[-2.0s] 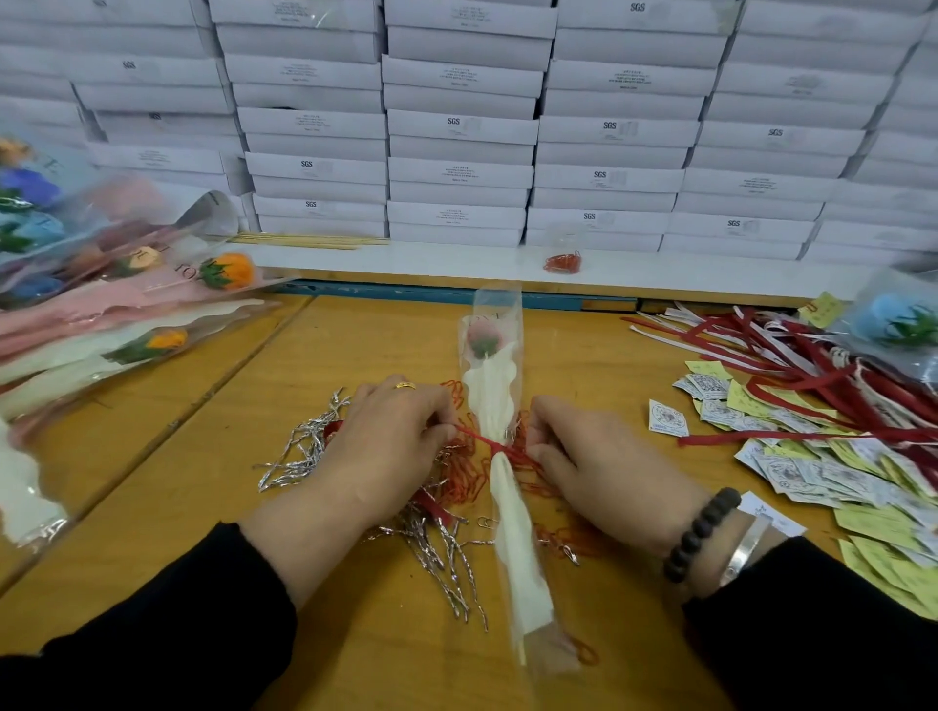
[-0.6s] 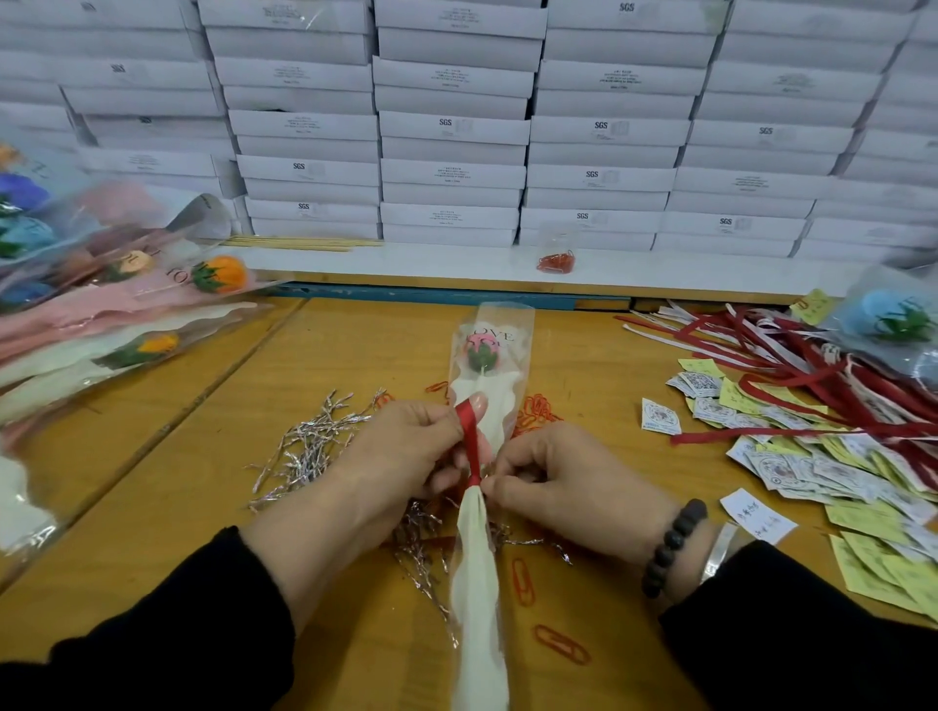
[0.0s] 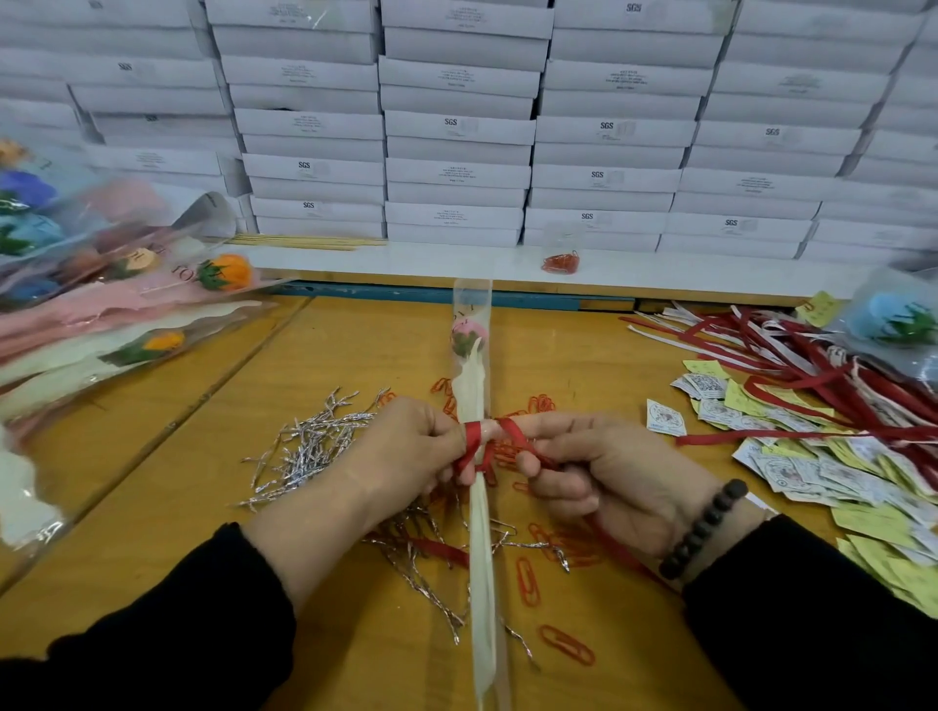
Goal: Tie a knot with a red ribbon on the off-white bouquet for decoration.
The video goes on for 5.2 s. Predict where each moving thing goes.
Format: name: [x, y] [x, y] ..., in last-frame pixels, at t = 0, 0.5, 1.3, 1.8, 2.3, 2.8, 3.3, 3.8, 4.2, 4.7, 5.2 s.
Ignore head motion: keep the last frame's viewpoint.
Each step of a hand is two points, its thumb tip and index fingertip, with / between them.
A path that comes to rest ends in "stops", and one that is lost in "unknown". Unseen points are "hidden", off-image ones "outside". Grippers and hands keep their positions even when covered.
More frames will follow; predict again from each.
off-white wrapped pink rose bouquet: [475, 454] [483, 455] [486, 439] [476, 428] [476, 425] [475, 415] [468, 424] [478, 449] [433, 475] [360, 576] [354, 597]
red ribbon: [484, 435] [484, 448] [486, 449] [478, 444] [478, 441] [484, 424] [469, 427] [445, 486] [354, 552] [250, 629] hidden
left hand: [494, 422]/[476, 479] [511, 446]/[484, 485] [475, 439]/[474, 454] [438, 422]/[433, 436] [430, 418]/[422, 432] [454, 404]/[446, 390] [480, 413]/[485, 422] [460, 488]/[494, 431] [425, 471]/[479, 433] [399, 544]/[431, 529] [476, 395]/[473, 397]
right hand: [523, 450]/[482, 437] [485, 459]/[467, 432] [501, 448]/[507, 455] [526, 455]/[534, 472] [554, 453]/[560, 465] [526, 466]/[538, 475] [479, 503]/[476, 510] [556, 361]/[549, 391] [498, 402]/[528, 411] [524, 382]/[530, 408] [469, 412]/[465, 430]

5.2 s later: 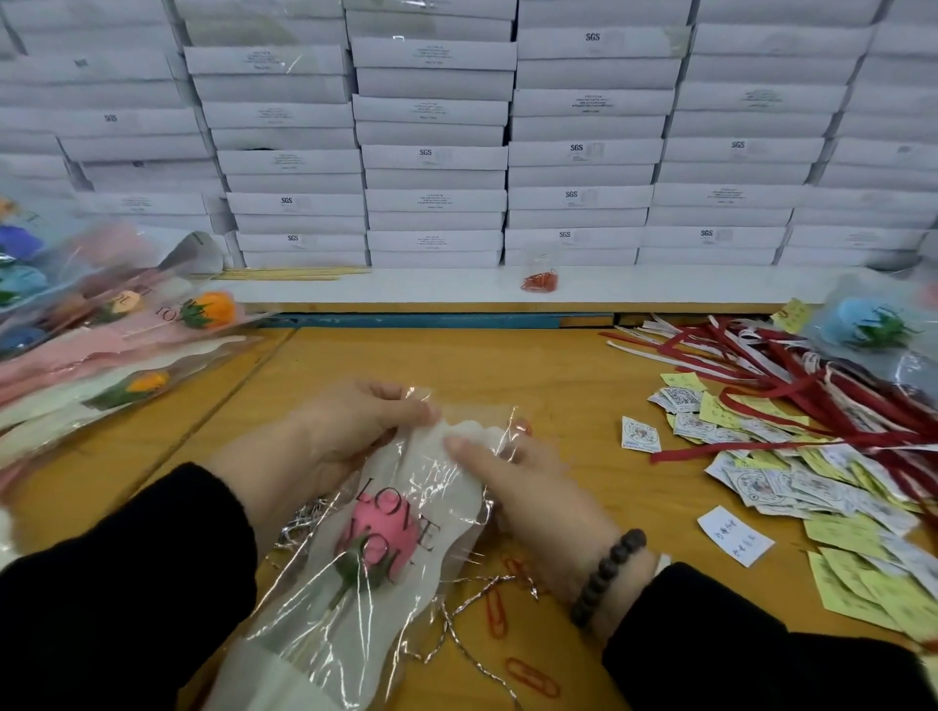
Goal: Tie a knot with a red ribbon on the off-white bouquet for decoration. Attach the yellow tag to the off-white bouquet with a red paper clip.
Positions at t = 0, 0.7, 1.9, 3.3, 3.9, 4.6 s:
off-white wrapped pink rose bouquet: [322, 638] [353, 646] [374, 653] [372, 662] stops
yellow paper tag: hidden hidden [479, 419] [478, 435] [473, 392] [458, 432]
left hand: [445, 424]/[444, 425] [436, 425]/[439, 429] [462, 427]/[467, 430] [467, 438]/[460, 443] [456, 417]/[470, 440] [457, 421]/[472, 438]
right hand: [433, 444]/[430, 462] [573, 405]/[569, 412] [480, 400]/[475, 395] [458, 402]/[468, 385] [480, 388]/[465, 381] [457, 405]/[462, 410]

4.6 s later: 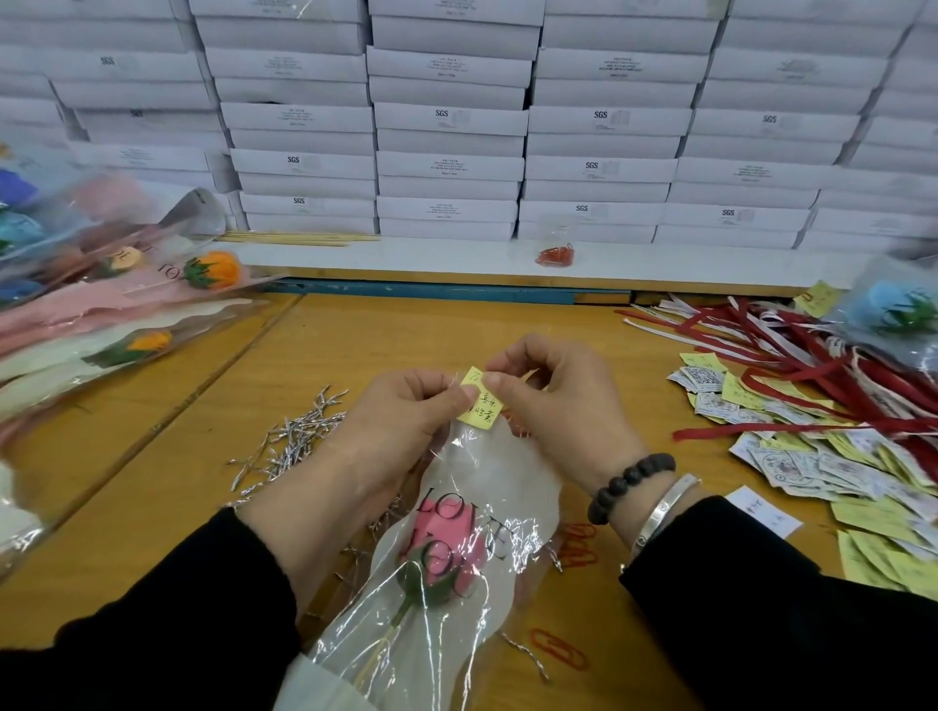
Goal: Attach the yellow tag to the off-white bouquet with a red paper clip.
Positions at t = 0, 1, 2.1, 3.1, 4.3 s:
yellow paper tag: [481, 400] [462, 409] [476, 414] [485, 418] [476, 417]
red paper clip: hidden hidden [527, 367] [501, 390] [481, 408]
left hand: [479, 389]/[495, 407] [463, 393]/[470, 415] [476, 397]/[482, 420] [484, 402]/[495, 421] [480, 400]/[485, 420]
right hand: [479, 373]/[485, 377] [543, 418]/[536, 401] [528, 369]/[518, 348] [499, 382]/[508, 376] [483, 400]/[476, 398]

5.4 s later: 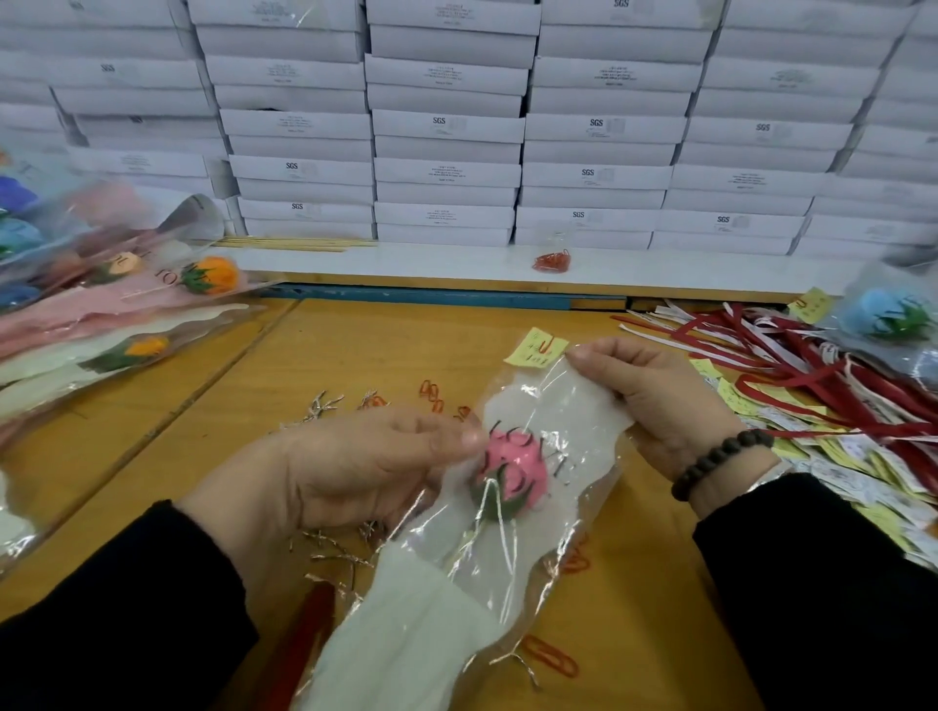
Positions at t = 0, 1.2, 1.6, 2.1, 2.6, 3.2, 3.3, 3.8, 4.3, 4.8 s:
off-white wrapped pink rose bouquet: [418, 616] [440, 466] [454, 438] [461, 415] [458, 404] [458, 408] [454, 405] [449, 414] [441, 408] [421, 431]
red ribbon: [300, 645] [476, 565] [489, 509] [487, 471] [467, 419] [461, 424] [460, 421] [454, 431] [449, 436] [434, 462]
yellow paper tag: [536, 350] [321, 265] [350, 261] [341, 233] [365, 192] [433, 202] [413, 193] [354, 221] [339, 198] [313, 234]
red paper clip: [545, 346] [324, 259] [353, 256] [344, 227] [366, 186] [436, 196] [415, 189] [355, 217] [343, 193] [316, 229]
left hand: [499, 457]/[506, 489] [423, 370]/[427, 363] [435, 356]/[455, 368] [470, 398]/[465, 389] [449, 353]/[451, 387] [471, 404]/[467, 383] [465, 398]/[458, 376] [444, 360]/[446, 355] [435, 356]/[437, 331] [400, 352]/[397, 339]
right hand: [568, 360]/[565, 360] [445, 504]/[488, 536] [461, 472]/[446, 473] [458, 419]/[468, 446] [445, 452]/[458, 449] [468, 435]/[469, 449] [469, 445]/[469, 454] [436, 453]/[466, 476] [432, 463]/[459, 482] [421, 483]/[450, 503]

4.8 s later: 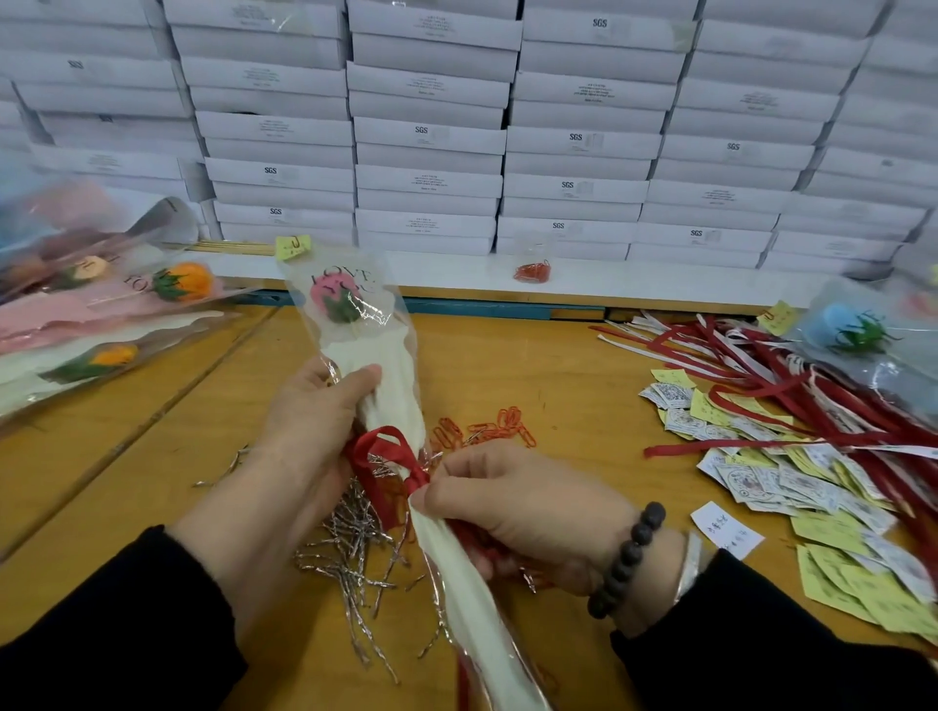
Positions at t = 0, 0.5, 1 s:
off-white wrapped pink rose bouquet: [402, 446] [405, 429] [505, 308]
red ribbon: [415, 476] [418, 446] [532, 350]
yellow paper tag: [293, 246] [278, 222] [317, 108]
red paper clip: [296, 242] [280, 217] [320, 102]
left hand: [381, 365]/[378, 351] [365, 337]/[390, 349] [370, 347]/[398, 357]
right hand: [402, 499]/[431, 520] [411, 482]/[421, 486] [540, 385]/[535, 399]

